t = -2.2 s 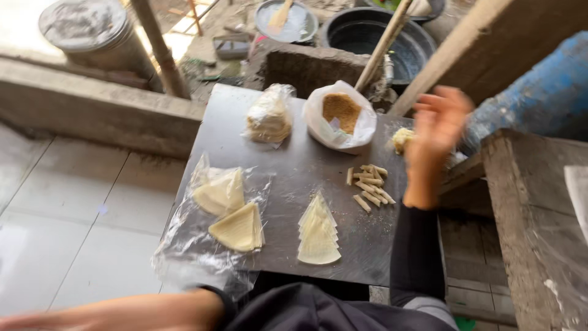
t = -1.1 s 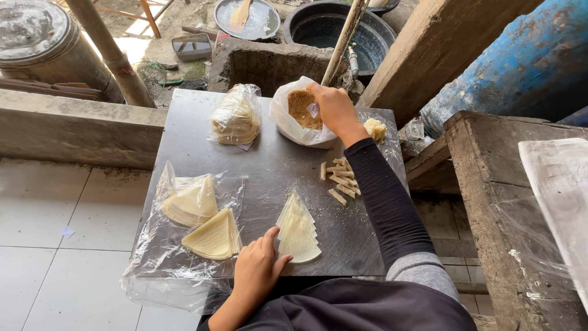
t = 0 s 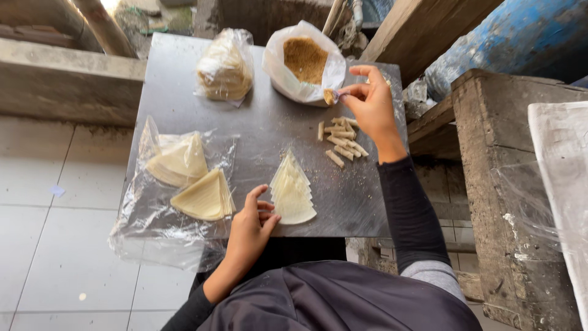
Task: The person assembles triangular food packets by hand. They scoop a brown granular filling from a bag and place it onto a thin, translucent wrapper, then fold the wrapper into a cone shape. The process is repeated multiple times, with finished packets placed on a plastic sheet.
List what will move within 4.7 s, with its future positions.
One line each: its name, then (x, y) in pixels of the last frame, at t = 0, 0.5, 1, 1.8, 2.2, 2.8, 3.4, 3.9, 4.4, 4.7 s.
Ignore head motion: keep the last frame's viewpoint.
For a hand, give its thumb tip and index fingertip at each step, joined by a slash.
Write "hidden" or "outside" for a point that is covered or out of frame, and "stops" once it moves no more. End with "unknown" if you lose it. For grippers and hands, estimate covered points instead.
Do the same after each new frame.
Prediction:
small pale purple plastic spoon: (332, 96) (288, 213) (291, 225) (307, 60) (298, 64) (297, 74) stops
thin triangular pastry wrapper: (293, 200) (293, 200) (293, 200) (293, 200) (293, 200) (291, 200) (289, 198) (287, 194) (290, 196) (287, 190)
left hand: (277, 216)/(263, 187) (277, 216)/(264, 188) (277, 216)/(261, 188) (278, 218)/(270, 192) (280, 217)/(276, 192) (286, 216)/(279, 188) (287, 220)/(287, 193) (287, 207)/(284, 184) (287, 211)/(288, 190) (283, 200)/(270, 175)
right hand: (343, 97)/(351, 73) (301, 193)/(290, 175) (302, 198)/(283, 190) (320, 54)/(326, 34) (304, 62)/(313, 37) (306, 214)/(312, 198) (296, 220)/(296, 194) (295, 203)/(295, 182) (295, 211)/(296, 186) (292, 201)/(297, 169)

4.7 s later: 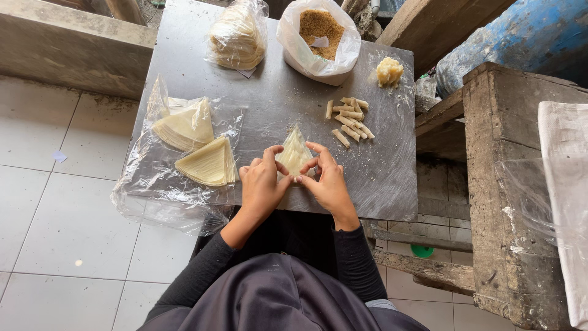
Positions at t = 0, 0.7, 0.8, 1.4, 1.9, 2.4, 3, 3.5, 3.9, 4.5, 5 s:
thin triangular pastry wrapper: (295, 164) (296, 166) (296, 165) (293, 158) (291, 151) (294, 153) (290, 147) (281, 143) (350, 122) hidden hidden
left hand: (290, 176)/(280, 150) (290, 181)/(287, 158) (288, 177)/(288, 155) (289, 169)/(285, 152) (286, 160)/(278, 142) (288, 155)/(265, 117) (272, 231)/(248, 148) outside/(506, 274) (308, 191)/(302, 148) (281, 190)/(272, 163) (282, 186)/(274, 160)
right hand: (298, 178)/(306, 147) (299, 178)/(302, 157) (300, 180)/(301, 160) (298, 169)/(298, 152) (295, 159)/(305, 140) (297, 147)/(306, 119) (292, 146)/(295, 120) (282, 142)/(277, 122) (341, 123)/(354, 106) (336, 60)/(344, 42) (324, 41)/(328, 25)

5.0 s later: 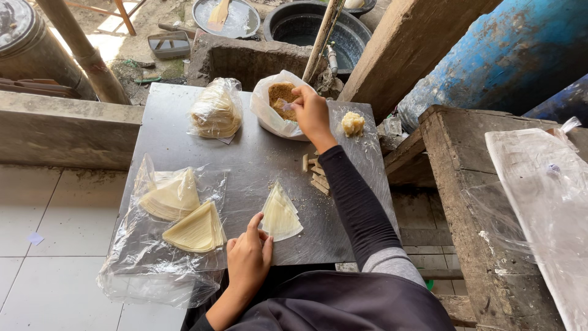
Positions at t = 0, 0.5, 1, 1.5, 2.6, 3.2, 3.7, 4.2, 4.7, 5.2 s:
small pale purple plastic spoon: (288, 107) (301, 182) hidden hidden (283, 114) stops
left hand: (270, 238)/(260, 214) (266, 236)/(254, 212) (263, 236)/(249, 212) (265, 235)/(251, 212) (273, 234)/(265, 212) (273, 234)/(266, 211) (273, 244)/(271, 213) (274, 246)/(274, 213) (274, 241)/(282, 219) (276, 236)/(275, 207)
right hand: (293, 104)/(294, 91) (317, 179)/(316, 163) (280, 228)/(268, 217) (284, 227)/(273, 217) (298, 223)/(302, 216) (280, 234)/(283, 227) (280, 233)/(277, 216) (280, 232)/(278, 211) (283, 226)/(286, 203) (281, 224)/(281, 202)

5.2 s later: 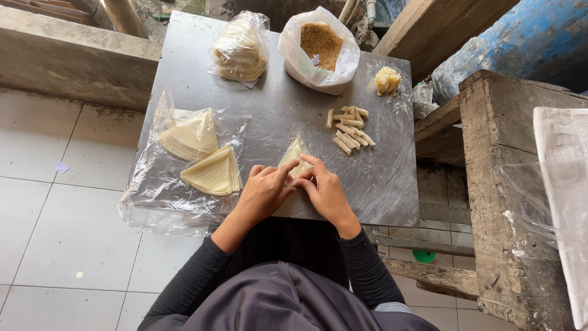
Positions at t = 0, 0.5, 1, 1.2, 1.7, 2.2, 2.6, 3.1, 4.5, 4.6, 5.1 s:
thin triangular pastry wrapper: (297, 166) (294, 162) (294, 162) (296, 160) (294, 159) (296, 162) (296, 161) (295, 157) (303, 148) (302, 148) (307, 152)
left hand: (294, 190)/(295, 160) (292, 176)/(286, 149) (293, 174)/(288, 156) (293, 173)/(286, 149) (291, 168)/(280, 147) (291, 172)/(287, 154) (290, 173)/(288, 156) (287, 150)/(281, 127) (297, 152)/(275, 130) (296, 151)/(274, 129) (299, 156)/(280, 134)
right hand: (300, 179)/(302, 156) (298, 175)/(298, 147) (299, 172)/(301, 157) (298, 175)/(303, 152) (297, 169)/(301, 150) (299, 172)/(300, 155) (297, 171)/(301, 151) (303, 137)/(311, 120) (312, 171)/(305, 155) (317, 169)/(309, 157) (329, 163)/(334, 148)

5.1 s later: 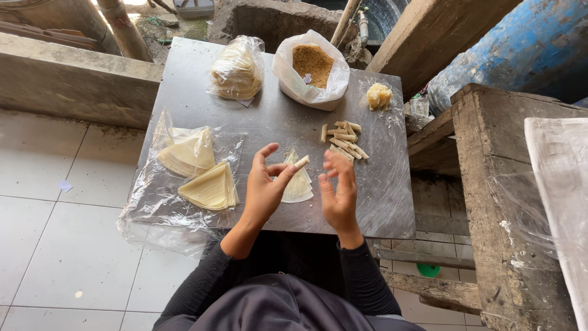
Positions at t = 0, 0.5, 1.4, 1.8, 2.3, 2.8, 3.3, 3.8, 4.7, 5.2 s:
small pale purple plastic spoon: (308, 78) (308, 78) (302, 78) (320, 65) (315, 71) (330, 92) (291, 183) (299, 140) (314, 66) (323, 81)
thin triangular pastry wrapper: (300, 163) (352, 129) hidden hidden hidden hidden hidden hidden hidden hidden
left hand: (294, 168)/(275, 147) (287, 194)/(276, 170) (279, 194)/(268, 171) (277, 194)/(264, 170) (277, 196)/(263, 171) (278, 196)/(264, 171) (276, 193)/(262, 169) (276, 193)/(263, 169) (285, 192)/(282, 171) (288, 192)/(286, 169)
right hand: (323, 173)/(326, 158) (354, 139)/(358, 127) (309, 81)/(301, 66) (325, 52)/(316, 43) (324, 60)/(311, 53) (343, 90)/(343, 73) (302, 178)/(293, 166) (296, 191)/(284, 179) (321, 59)/(321, 43) (316, 183)/(320, 178)

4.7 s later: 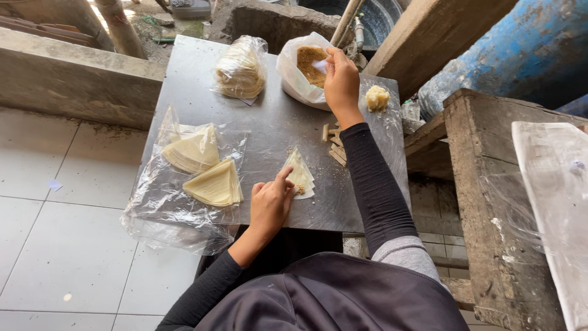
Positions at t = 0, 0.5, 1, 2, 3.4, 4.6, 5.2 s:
small pale purple plastic spoon: (321, 66) (330, 81) stops
thin triangular pastry wrapper: (300, 179) (300, 179) (301, 169) (299, 171) (297, 166) (299, 167) (300, 161)
left hand: (292, 188)/(290, 167) (295, 188)/(293, 165) (295, 187)/(294, 164) (299, 183)/(296, 162) (294, 177)/(290, 160) (293, 177)/(291, 159) (294, 150)/(280, 122)
right hand: (328, 60)/(329, 44) (323, 180)/(327, 175) (302, 189)/(304, 174) (302, 181)/(300, 159) (300, 176)/(302, 158) (302, 175)/(304, 158) (300, 135)/(312, 121)

